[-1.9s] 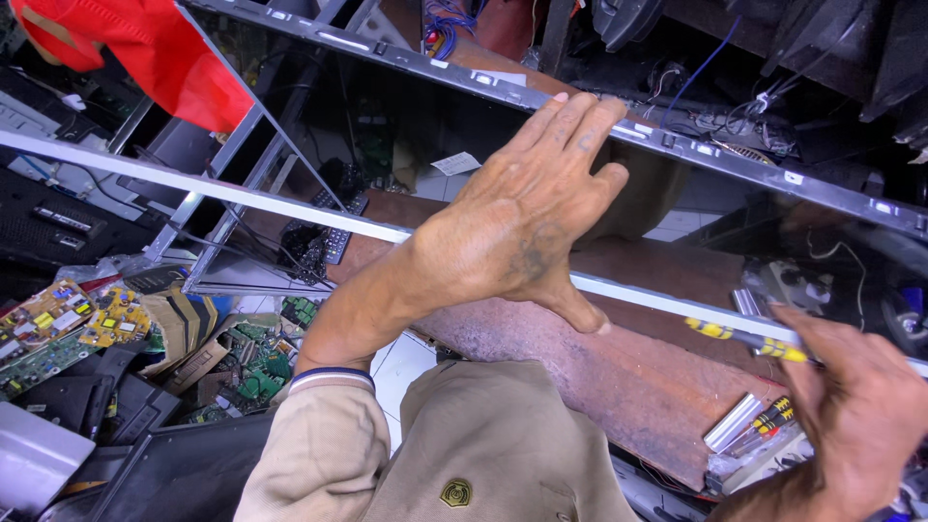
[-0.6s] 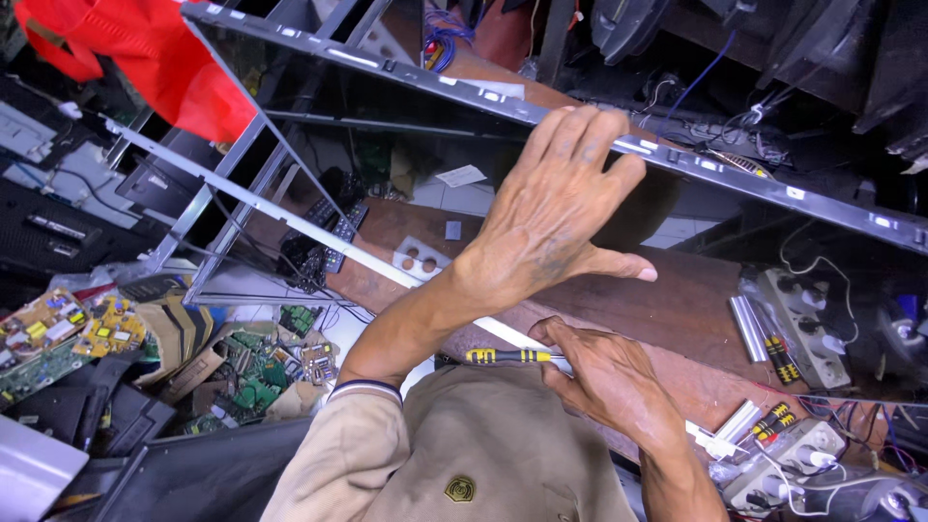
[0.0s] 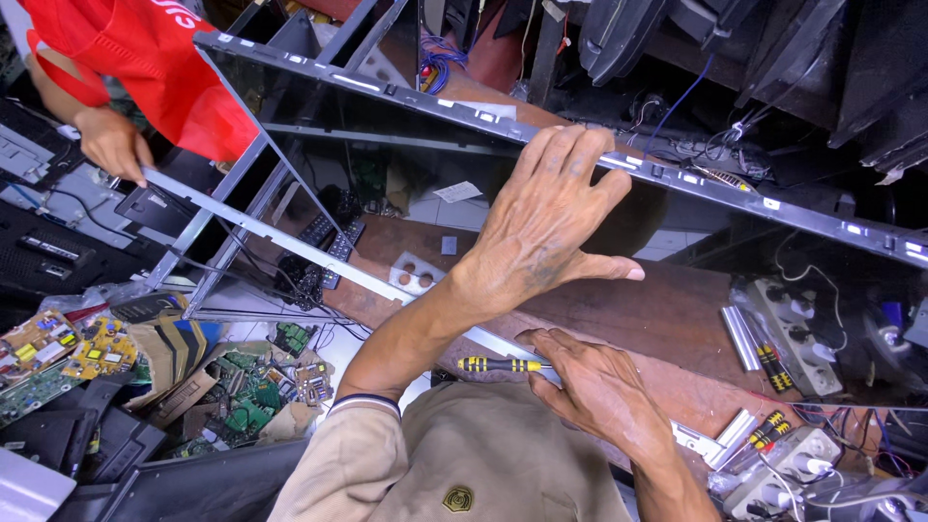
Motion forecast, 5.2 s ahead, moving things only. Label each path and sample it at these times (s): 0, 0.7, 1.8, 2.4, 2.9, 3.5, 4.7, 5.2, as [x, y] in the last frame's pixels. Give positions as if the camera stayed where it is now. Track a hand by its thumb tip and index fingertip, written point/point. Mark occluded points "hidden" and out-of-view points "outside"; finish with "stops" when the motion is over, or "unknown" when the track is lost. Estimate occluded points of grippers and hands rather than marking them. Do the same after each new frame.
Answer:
large flat TV screen panel: [594, 225] [585, 228] [580, 226] [704, 272] [687, 285] [607, 246] [612, 239] [572, 236]
long silver bezel strip: [403, 297] [175, 193] hidden hidden hidden hidden hidden hidden
long yellow and black screwdriver: [531, 365] [588, 361] [921, 322] [798, 293] [799, 312] [816, 278] [799, 296] [830, 298]
left hand: [641, 285]/[606, 195] [638, 274]/[604, 193] [643, 269]/[596, 212] [633, 287]/[604, 209] [648, 265]/[599, 201] [604, 276]/[626, 170] [513, 192]/[456, 158] [521, 204]/[468, 174]
right hand: [537, 387]/[527, 348] [578, 381]/[588, 336] [918, 272]/[902, 236] [782, 252]/[776, 250] [771, 275]/[770, 244] [794, 239]/[781, 212] [791, 262]/[770, 261] [837, 254]/[813, 294]

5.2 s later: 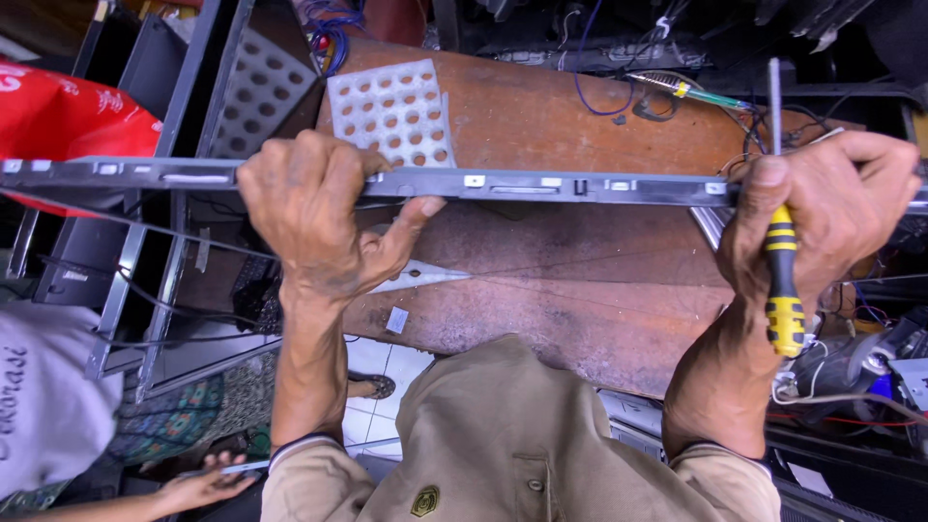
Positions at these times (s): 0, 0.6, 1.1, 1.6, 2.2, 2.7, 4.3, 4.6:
large flat TV screen panel: [500, 225] [586, 221] [696, 229] [859, 237] outside outside [772, 239] outside
long yellow and black screwdriver: [779, 220] [783, 249] [927, 286] outside outside outside outside outside
left hand: [432, 211]/[369, 185] [440, 204]/[376, 183] [664, 238]/[594, 190] [848, 247]/[782, 203] outside outside outside outside
right hand: [778, 176]/[763, 215] [773, 200]/[738, 192] [912, 257]/[884, 211] outside outside outside outside outside

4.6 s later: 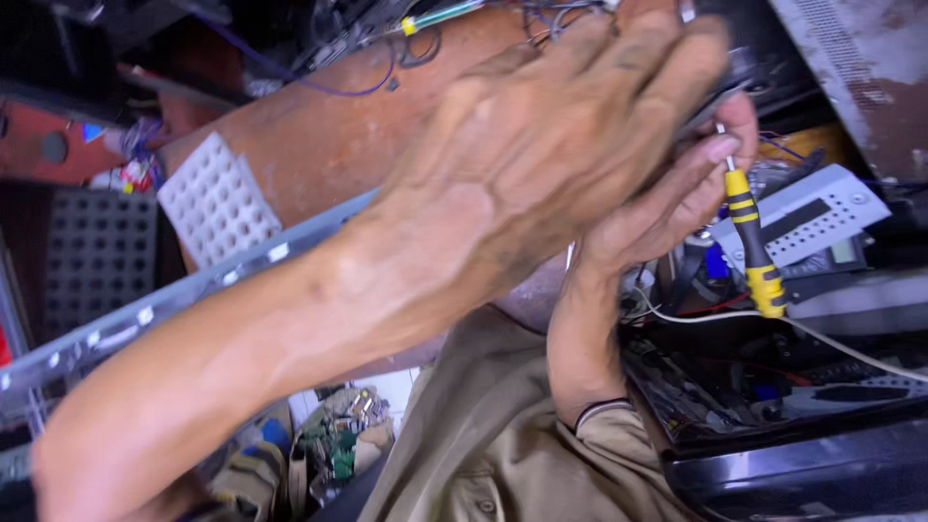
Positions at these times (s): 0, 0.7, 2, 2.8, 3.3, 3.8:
large flat TV screen panel: [312, 254] [459, 246] [520, 202] [597, 245] [619, 269] [587, 267]
long yellow and black screwdriver: [738, 191] outside outside outside outside outside
left hand: [719, 150]/[698, 61] [680, 121]/[654, 113] [639, 165]/[723, 131] [646, 234]/[737, 135] [633, 248]/[725, 167] [638, 241]/[725, 168]
right hand: [731, 162]/[731, 115] [907, 154]/[866, 81] [905, 34]/outside [860, 131]/[874, 55] [828, 156]/[832, 72] [827, 136]/[842, 56]

